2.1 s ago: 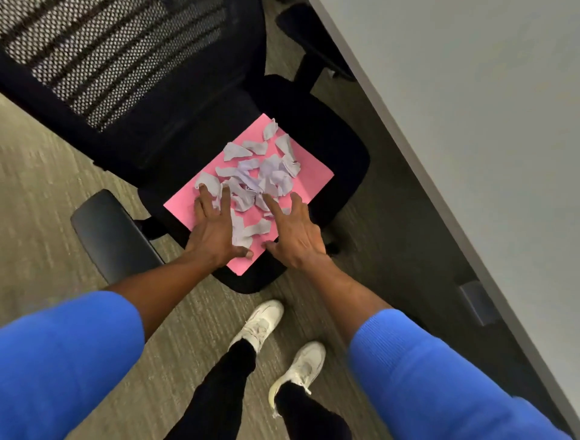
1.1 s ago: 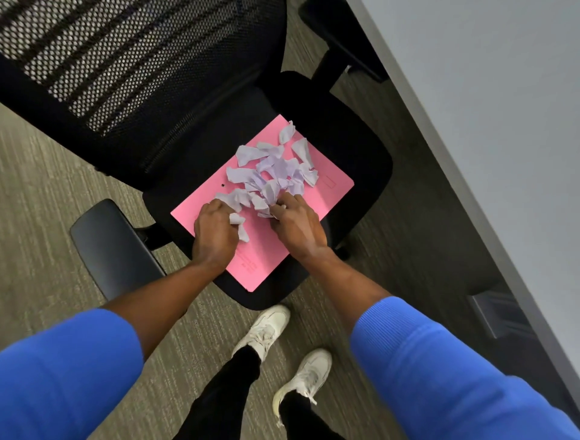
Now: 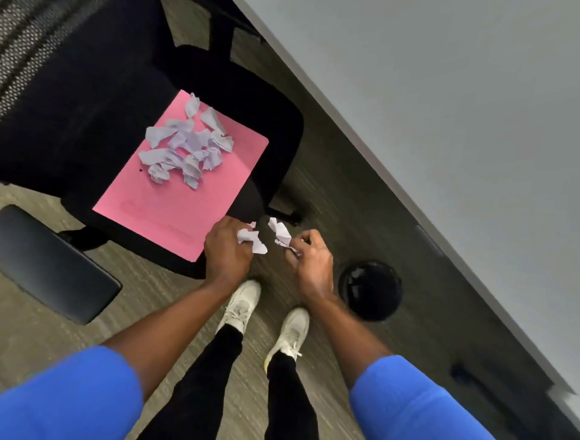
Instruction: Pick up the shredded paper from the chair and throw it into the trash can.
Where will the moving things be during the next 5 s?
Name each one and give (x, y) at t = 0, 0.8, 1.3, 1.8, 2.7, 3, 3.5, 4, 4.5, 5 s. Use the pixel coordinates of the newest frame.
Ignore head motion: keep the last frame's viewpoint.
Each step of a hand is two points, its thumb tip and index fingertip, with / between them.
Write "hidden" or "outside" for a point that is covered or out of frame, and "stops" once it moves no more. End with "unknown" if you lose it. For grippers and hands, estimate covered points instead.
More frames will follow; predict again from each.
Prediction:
bunch of white paper scraps: (251, 239) (363, 292) (370, 292) (372, 284) hidden hidden hidden hidden hidden hidden
bunch of white paper scraps: (282, 234) (382, 299) (385, 296) hidden hidden hidden hidden hidden hidden hidden
bunch of white paper scraps: (165, 163) (165, 163) (165, 163) (165, 163) (165, 163) (165, 163) (177, 156) (173, 166) (176, 176) (173, 168)
bunch of white paper scraps: (209, 147) (209, 147) (209, 147) (209, 147) (209, 147) (209, 147) (209, 148) (199, 155) (204, 162) (222, 160)
left hand: (249, 239)/(249, 233) (364, 282)/(359, 283) (373, 288)/(365, 284) (380, 293)/(369, 275) (274, 229)/(271, 237) (207, 183)/(173, 174) (200, 165)/(175, 141) (180, 175)/(176, 165) (174, 183)/(172, 174) (177, 171)/(172, 165)
right hand: (287, 251)/(288, 252) (373, 310)/(379, 311) (378, 302)/(383, 302) (383, 300)/(385, 300) (308, 237)/(310, 222) (255, 211)/(261, 184) (206, 172)/(194, 128) (197, 163)/(193, 152) (215, 166)/(208, 161) (235, 168)/(228, 160)

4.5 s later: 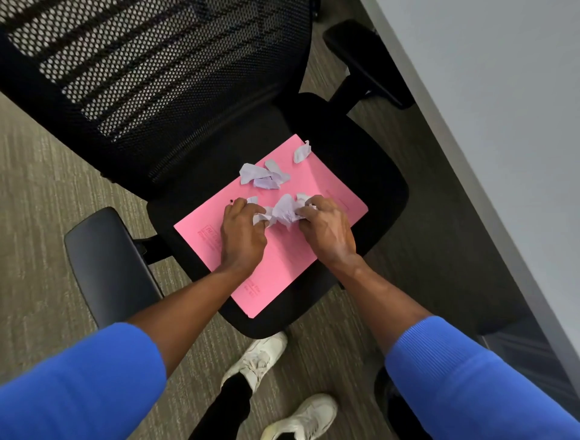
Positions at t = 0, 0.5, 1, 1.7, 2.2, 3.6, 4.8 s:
bunch of white paper scraps: (262, 215) (266, 210) (331, 253) (424, 373) (430, 408) hidden hidden
bunch of white paper scraps: (291, 208) (312, 213) (356, 272) (420, 414) (434, 426) hidden hidden
left hand: (260, 224)/(262, 215) (272, 217)/(270, 209) (338, 263)/(336, 254) (424, 381)/(424, 376) (429, 416)/(428, 404) (381, 376)/(379, 371) (271, 213)/(240, 177)
right hand: (308, 221)/(302, 213) (332, 232)/(328, 222) (373, 298)/(373, 285) outside/(431, 439) outside (418, 368)/(431, 352) (298, 196)/(300, 146)

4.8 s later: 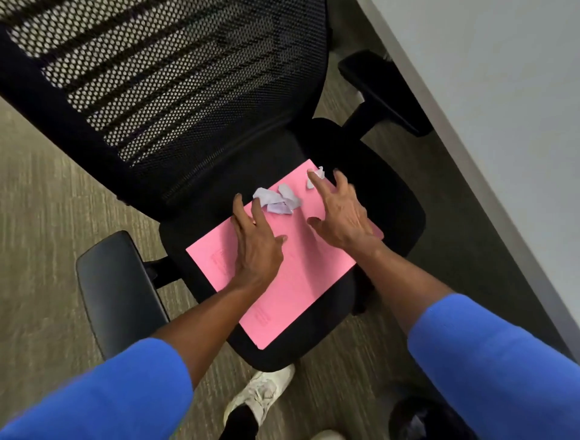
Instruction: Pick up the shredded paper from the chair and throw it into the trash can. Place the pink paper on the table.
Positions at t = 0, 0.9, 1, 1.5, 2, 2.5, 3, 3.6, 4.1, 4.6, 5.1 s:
bunch of white paper scraps: (276, 200) (284, 227) (286, 229) (365, 290) (437, 391) outside outside outside hidden hidden hidden
small white paper scrap: (315, 178) (328, 237) (340, 252) (392, 368) outside outside hidden hidden hidden hidden hidden
left hand: (284, 237)/(254, 201) (282, 230)/(282, 222) (283, 234)/(284, 226) (365, 293)/(366, 297) (443, 401)/(440, 395) outside outside outside (412, 397)/(407, 392) (363, 277)/(364, 280) (276, 215)/(250, 191)
right hand: (312, 221)/(315, 171) (329, 242)/(327, 234) (340, 256)/(337, 246) (392, 373)/(393, 361) outside outside outside outside (431, 434)/(437, 426) (379, 340)/(385, 329) (319, 287)/(339, 280)

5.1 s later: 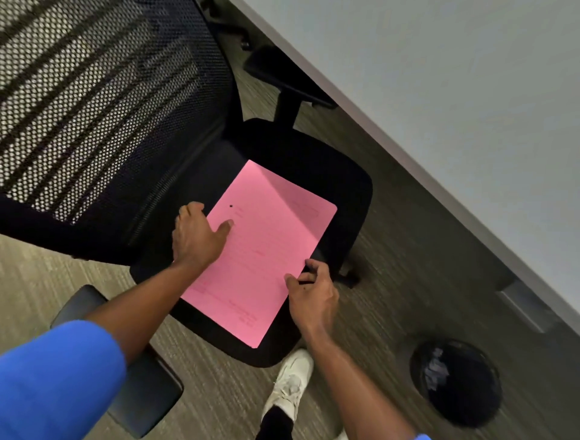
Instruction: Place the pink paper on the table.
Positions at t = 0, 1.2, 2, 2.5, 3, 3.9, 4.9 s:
pink paper folder: (254, 251) (301, 304) outside outside outside outside outside
left hand: (231, 223)/(200, 208) (226, 288)/(219, 271) (533, 289)/(526, 192) (528, 61)/outside outside outside outside
right hand: (290, 274)/(307, 262) (390, 362)/(414, 304) outside outside outside outside outside

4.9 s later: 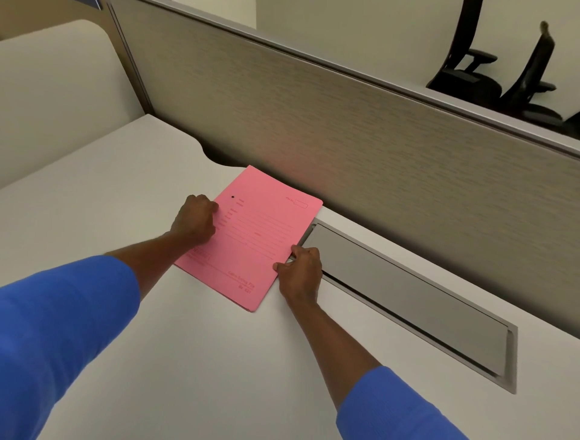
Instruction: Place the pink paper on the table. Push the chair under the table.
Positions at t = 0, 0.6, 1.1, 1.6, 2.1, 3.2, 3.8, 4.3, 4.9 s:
left hand: (207, 223)/(214, 206) (199, 240)/(194, 224) (88, 419)/(97, 425) outside outside unknown
right hand: (279, 264)/(293, 248) (281, 291)/(293, 275) outside/(249, 426) outside outside unknown

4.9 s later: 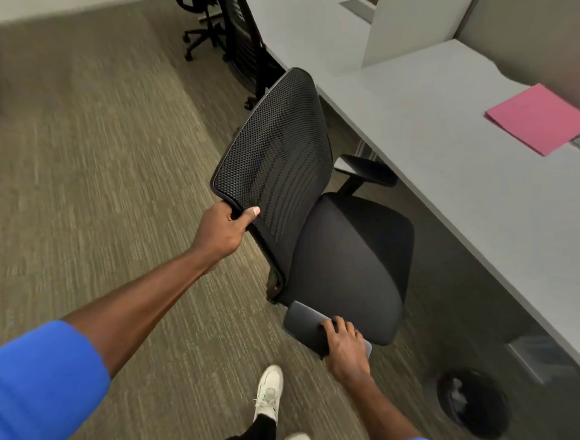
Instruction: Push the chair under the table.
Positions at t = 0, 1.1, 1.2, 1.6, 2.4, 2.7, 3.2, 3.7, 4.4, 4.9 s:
black mesh office chair: (306, 236) (306, 263) (306, 258) (307, 256) (333, 251) (350, 245) (378, 234) (396, 231) (411, 228) (415, 231)
left hand: (259, 207)/(251, 222) (241, 255)/(231, 266) (234, 221)/(224, 231) (230, 190)/(239, 151) (286, 186)/(291, 151) (315, 182)/(315, 149) (367, 174)/(363, 137) (399, 170)/(393, 134) (423, 160)/(414, 129) (428, 163)/(415, 133)
right hand: (331, 356)/(326, 328) (265, 335)/(309, 303) (259, 326)/(302, 302) (255, 276)/(301, 286) (330, 258)/(371, 274) (364, 250)/(406, 262) (425, 232)/(464, 242) (461, 226)/(497, 236) (489, 217)/(524, 223) (499, 216)/(530, 225)

